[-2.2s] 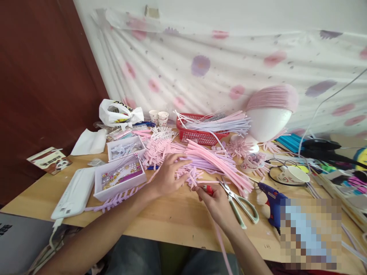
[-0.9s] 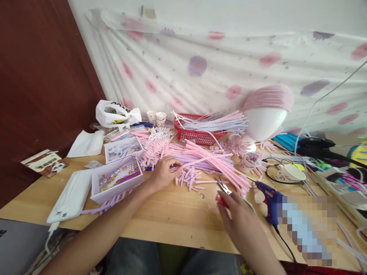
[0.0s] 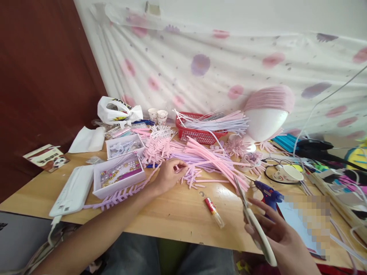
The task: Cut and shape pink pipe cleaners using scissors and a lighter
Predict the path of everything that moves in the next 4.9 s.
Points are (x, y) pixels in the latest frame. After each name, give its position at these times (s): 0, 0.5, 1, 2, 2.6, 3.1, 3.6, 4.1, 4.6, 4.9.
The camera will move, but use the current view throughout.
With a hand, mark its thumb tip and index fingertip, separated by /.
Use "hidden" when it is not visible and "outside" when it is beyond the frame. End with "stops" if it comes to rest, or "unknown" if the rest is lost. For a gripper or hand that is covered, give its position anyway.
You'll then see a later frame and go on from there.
red and clear lighter: (213, 212) (213, 212) (213, 212) (213, 212) (214, 196) (204, 160) (206, 160) (198, 168) stops
scissors with pale handles: (252, 218) (210, 205) (204, 200) (237, 206) (240, 206) stops
long pink pipe cleaner: (211, 181) (214, 182) (218, 180) (223, 176) stops
short pink pipe cleaner piece: hidden (195, 177) (194, 182) (189, 165) (187, 163) (183, 158) (185, 159) stops
left hand: (185, 169)/(187, 169) (194, 176)/(196, 177) (196, 183)/(198, 187) (192, 169)/(190, 163) (190, 167)/(188, 162) (184, 160)/(185, 159) stops
right hand: (250, 224)/(249, 201) (196, 201)/(199, 196) (193, 201)/(196, 196) (240, 210)/(239, 207) (214, 199)/(212, 203) (190, 157)/(189, 156) (197, 155)/(194, 160) (197, 161)/(195, 170) stops

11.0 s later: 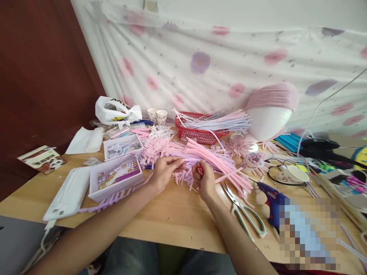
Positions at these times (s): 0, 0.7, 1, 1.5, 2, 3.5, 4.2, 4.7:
red and clear lighter: (200, 170) (199, 172) (199, 172) (210, 166) (208, 167) (208, 167) (225, 205) (229, 182)
long pink pipe cleaner: (224, 177) (224, 177) (224, 177) (224, 177) (224, 177) (224, 177) (224, 177) (219, 187)
right hand: (200, 160)/(195, 173) (198, 165)/(195, 175) (198, 163)/(196, 175) (198, 160)/(196, 166) (198, 161)/(198, 171) (197, 161)/(198, 170) (219, 202)/(218, 202) (222, 179)/(226, 189)

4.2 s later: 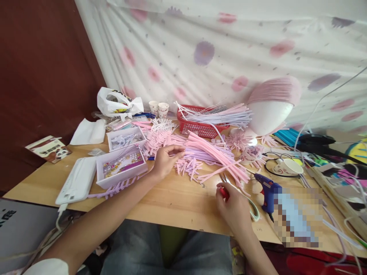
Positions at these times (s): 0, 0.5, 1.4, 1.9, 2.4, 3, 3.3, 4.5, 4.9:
red and clear lighter: (223, 193) (228, 172) (199, 182) (199, 182) (200, 180) (202, 183) (202, 184) stops
long pink pipe cleaner: (217, 172) (219, 176) (193, 186) (194, 185) (194, 183) (197, 187) stops
short pink pipe cleaner piece: (185, 151) (189, 155) (188, 159) (189, 161) (186, 157) (190, 161) (192, 162) stops
left hand: (187, 154)/(184, 151) (190, 158)/(189, 155) (193, 160)/(191, 160) (195, 163)/(191, 162) (194, 160)/(191, 160) (195, 163)/(194, 167) (197, 166)/(194, 167) stops
right hand: (218, 190)/(216, 190) (221, 169)/(225, 179) (195, 185)/(200, 189) (195, 186)/(200, 188) (195, 184)/(201, 187) (199, 187)/(205, 189) (200, 188)/(205, 189) (198, 191)/(204, 192) (199, 191)/(205, 192)

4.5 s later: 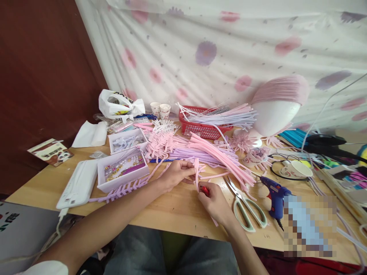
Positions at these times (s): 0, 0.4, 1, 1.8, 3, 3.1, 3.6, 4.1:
red and clear lighter: (205, 191) (205, 191) (205, 191) (212, 177) (209, 175) (209, 175) (201, 202) (207, 208)
long pink pipe cleaner: (199, 189) (199, 190) (199, 189) (200, 194) (200, 175) (200, 175) (210, 164) (208, 162)
left hand: (201, 171)/(197, 173) (202, 170)/(197, 171) (202, 171)/(199, 173) (198, 170)/(196, 173) (198, 180)/(199, 182) (198, 181)/(198, 182) (191, 168)/(191, 169) (193, 168)/(193, 170)
right hand: (202, 195)/(208, 197) (203, 196)/(209, 197) (202, 195)/(208, 197) (197, 172)/(195, 176) (200, 182)/(204, 186) (198, 181)/(204, 185) (200, 204)/(198, 199) (243, 208)/(241, 192)

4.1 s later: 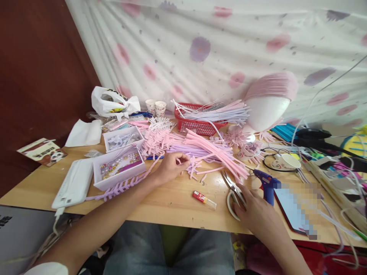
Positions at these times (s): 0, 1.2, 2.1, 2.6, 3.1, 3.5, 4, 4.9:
scissors with pale handles: (235, 194) (194, 178) (225, 180) (227, 187) (232, 187) stops
long pink pipe cleaner: (204, 157) (205, 159) (203, 181) (203, 181) (208, 168) (197, 150) (200, 151) (202, 157)
left hand: (190, 163)/(190, 165) (190, 165)/(193, 168) (187, 158)/(186, 155) (188, 156)/(187, 155) (192, 161)/(189, 157) (192, 162)/(190, 160) (194, 168)/(191, 165) (192, 161)/(188, 166)
right hand: (238, 200)/(236, 185) (188, 180)/(189, 179) (220, 186)/(222, 178) (229, 183)/(232, 181) (203, 170)/(206, 180) (190, 154)/(191, 160) (192, 156)/(191, 161) (189, 159)/(188, 163)

